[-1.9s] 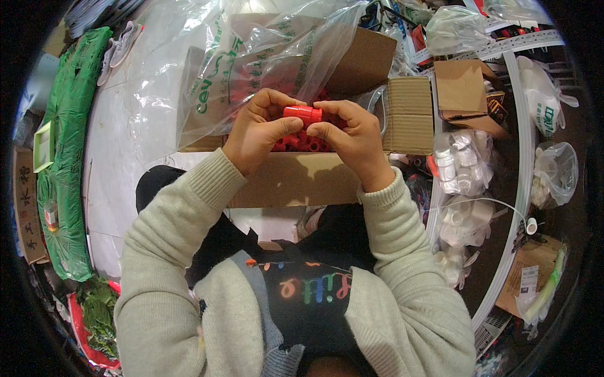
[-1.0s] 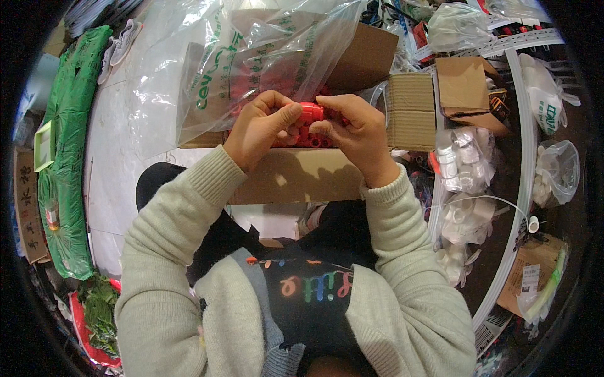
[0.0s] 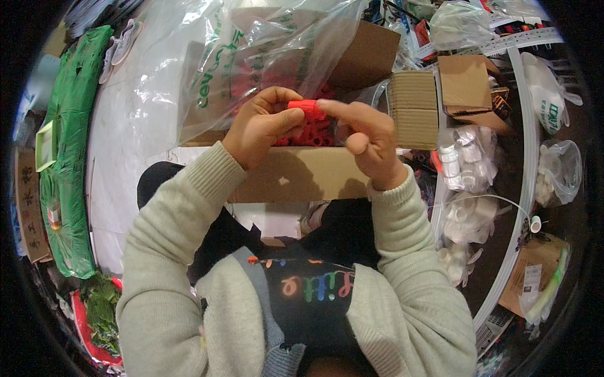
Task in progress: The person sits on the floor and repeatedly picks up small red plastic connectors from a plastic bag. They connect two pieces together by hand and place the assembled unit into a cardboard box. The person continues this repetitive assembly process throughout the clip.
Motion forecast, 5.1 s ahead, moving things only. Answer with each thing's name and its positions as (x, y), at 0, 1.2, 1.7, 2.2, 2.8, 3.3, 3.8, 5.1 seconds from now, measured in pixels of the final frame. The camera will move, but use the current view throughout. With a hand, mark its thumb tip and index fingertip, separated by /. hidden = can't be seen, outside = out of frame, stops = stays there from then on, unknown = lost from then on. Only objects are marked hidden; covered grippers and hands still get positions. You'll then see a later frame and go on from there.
large clear plastic bag with green print: (261, 55) (261, 55) (262, 46) (247, 57) (232, 65) (228, 62) (249, 68) (319, 34)
left hand: (300, 109)/(299, 101) (279, 145)/(278, 114) (210, 43)/(223, 46) (288, 79)/(289, 72) (295, 101)/(294, 93) (294, 99)/(293, 93) (269, 75)/(270, 69) (234, 143)/(248, 107)
right hand: (358, 144)/(325, 106) (367, 85)/(346, 81) (398, 63)/(362, 57) (314, 75)/(321, 69) (318, 74)/(311, 70) (321, 65)/(318, 66) (333, 57)/(328, 60) (376, 79)/(376, 102)

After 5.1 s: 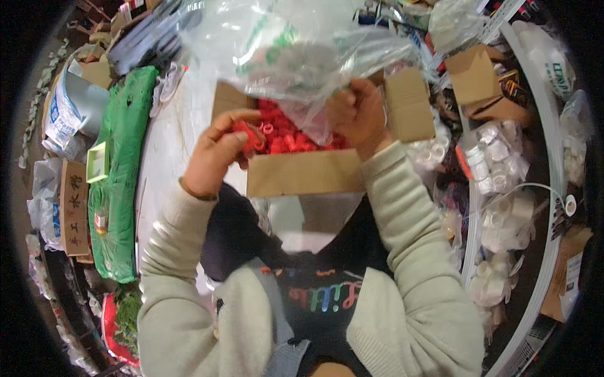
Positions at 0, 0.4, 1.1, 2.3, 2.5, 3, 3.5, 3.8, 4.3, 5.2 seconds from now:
large clear plastic bag with green print: (297, 57) (263, 68) stops
red plastic pipe connector: (247, 136) (279, 101) (295, 106) (294, 111) (294, 111) (294, 111) (301, 114) (297, 113) (297, 113) (299, 117)
left hand: (242, 135)/(254, 113) (276, 100)/(282, 88) (289, 105)/(298, 102) (295, 106)/(304, 110) (289, 105)/(301, 109) (286, 105)/(295, 108) (288, 104)/(295, 113) (290, 103)/(296, 114) (297, 113)/(299, 105) (292, 107)/(298, 117)
right hand: (352, 81)/(356, 99) (328, 96)/(330, 90) (318, 111)/(319, 95) (314, 125)/(309, 112) (311, 126)/(306, 112) (307, 121)/(305, 107) (308, 124)/(313, 106) (310, 122)/(310, 109) (307, 120)/(318, 116) (314, 124)/(311, 113)

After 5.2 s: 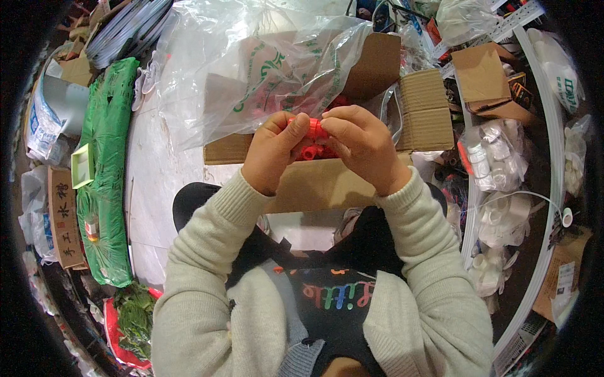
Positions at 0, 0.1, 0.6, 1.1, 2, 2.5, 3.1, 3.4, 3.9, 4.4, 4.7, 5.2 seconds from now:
small clear zip bag: (388, 108) (388, 108) (388, 108) (388, 108) (377, 123) (377, 122) (390, 113) (384, 99) (417, 89) (410, 121) (389, 145) (381, 157)
left hand: (302, 114)/(308, 125) (302, 113)/(308, 127) (309, 125)/(312, 117) (303, 125)/(305, 110) (320, 142)/(317, 126) (322, 134)/(320, 124) (311, 132)/(311, 126) (316, 132)/(315, 127) (326, 143)/(325, 139) (337, 148)/(338, 142) (343, 149)/(346, 146) (344, 166)/(350, 153)
right hand: (329, 136)/(328, 125) (332, 133)/(328, 126) (323, 136)/(331, 126) (339, 125)/(331, 116) (389, 105)/(397, 117) (365, 135)/(363, 136) (369, 120)/(371, 116) (395, 86)/(366, 74) (446, 75)/(404, 63) (383, 126)/(372, 104) (352, 157)/(347, 135) (353, 156)/(345, 141)

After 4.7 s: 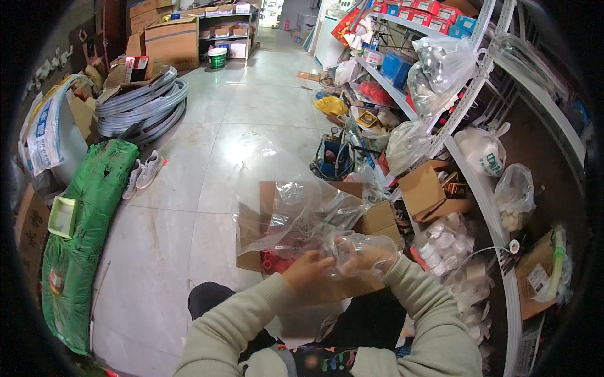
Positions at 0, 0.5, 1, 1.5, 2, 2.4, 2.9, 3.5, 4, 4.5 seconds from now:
small clear zip bag: (361, 254) (356, 264) (360, 273) (356, 273) (372, 247) (439, 239) hidden hidden hidden hidden
red plastic pipe connector: hidden hidden hidden hidden hidden (302, 253) (314, 250) (319, 256) stops
red plastic threaded insert: hidden hidden hidden hidden hidden (435, 269) (358, 257) (334, 254) stops
small red plastic fitting: hidden hidden hidden hidden hidden (435, 278) (361, 270) (349, 255) (345, 270) hidden
left hand: (331, 261)/(330, 260) (333, 272)/(335, 264) (332, 289)/(339, 282) (316, 264)/(314, 266) (317, 248)/(315, 251) (300, 241)/(307, 240) (315, 255)/(318, 242) (323, 264)/(324, 249) stops
right hand: (339, 264)/(333, 252) (337, 266)/(330, 257) (348, 256)/(346, 253) (365, 276)/(362, 278) (422, 257)/(416, 262) (438, 252)/(435, 258) (364, 254)/(354, 249) (330, 263)/(332, 248) (339, 250)/(329, 248) (332, 262)/(327, 248)

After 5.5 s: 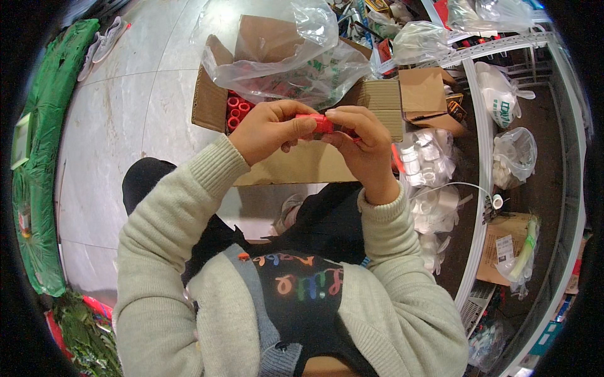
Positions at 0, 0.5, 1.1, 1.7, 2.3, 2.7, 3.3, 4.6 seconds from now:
large clear plastic bag with green print: (287, 57) (287, 57) (287, 57) (287, 57) (295, 63) (269, 52) (66, 55) (286, 215)
red plastic pipe connector: (311, 123) (309, 122) (310, 120) (294, 108) hidden hidden hidden hidden
red plastic threaded insert: (327, 125) (327, 125) (325, 123) (306, 109) hidden hidden hidden hidden
small red plastic fitting: hidden hidden hidden (347, 143) (353, 117) (352, 109) (323, 105) hidden
left hand: (313, 120)/(315, 122) (315, 129)/(318, 115) (312, 129)/(316, 110) (301, 118)/(302, 101) (285, 112)/(282, 94) (216, 51)/(214, 29) unknown
right hand: (325, 135)/(331, 115) (324, 131)/(329, 124) (362, 132)/(340, 109) (356, 117)/(334, 113) (376, 100)/(348, 98) (377, 96)/(354, 92) (363, 88)/(323, 84) (326, 267)/(307, 259)

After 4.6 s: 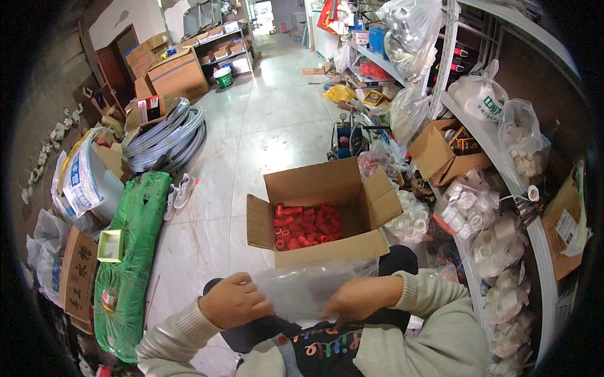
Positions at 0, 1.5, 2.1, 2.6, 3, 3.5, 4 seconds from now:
large clear plastic bag with green print: (307, 287) (320, 297) (312, 297) (315, 300) (318, 295) (318, 294) (305, 287)
left hand: (266, 311)/(264, 306) (304, 307)/(305, 301) (310, 311)/(305, 303) (299, 284)/(291, 283) (297, 276)/(290, 273) (308, 275)/(302, 268) (307, 311)/(305, 301)
right hand: (341, 320)/(326, 316) (342, 305)/(333, 292) (332, 322)/(340, 312) (327, 313)/(338, 308) (338, 297)/(343, 296) (328, 300)/(333, 287) (323, 291)/(320, 284)

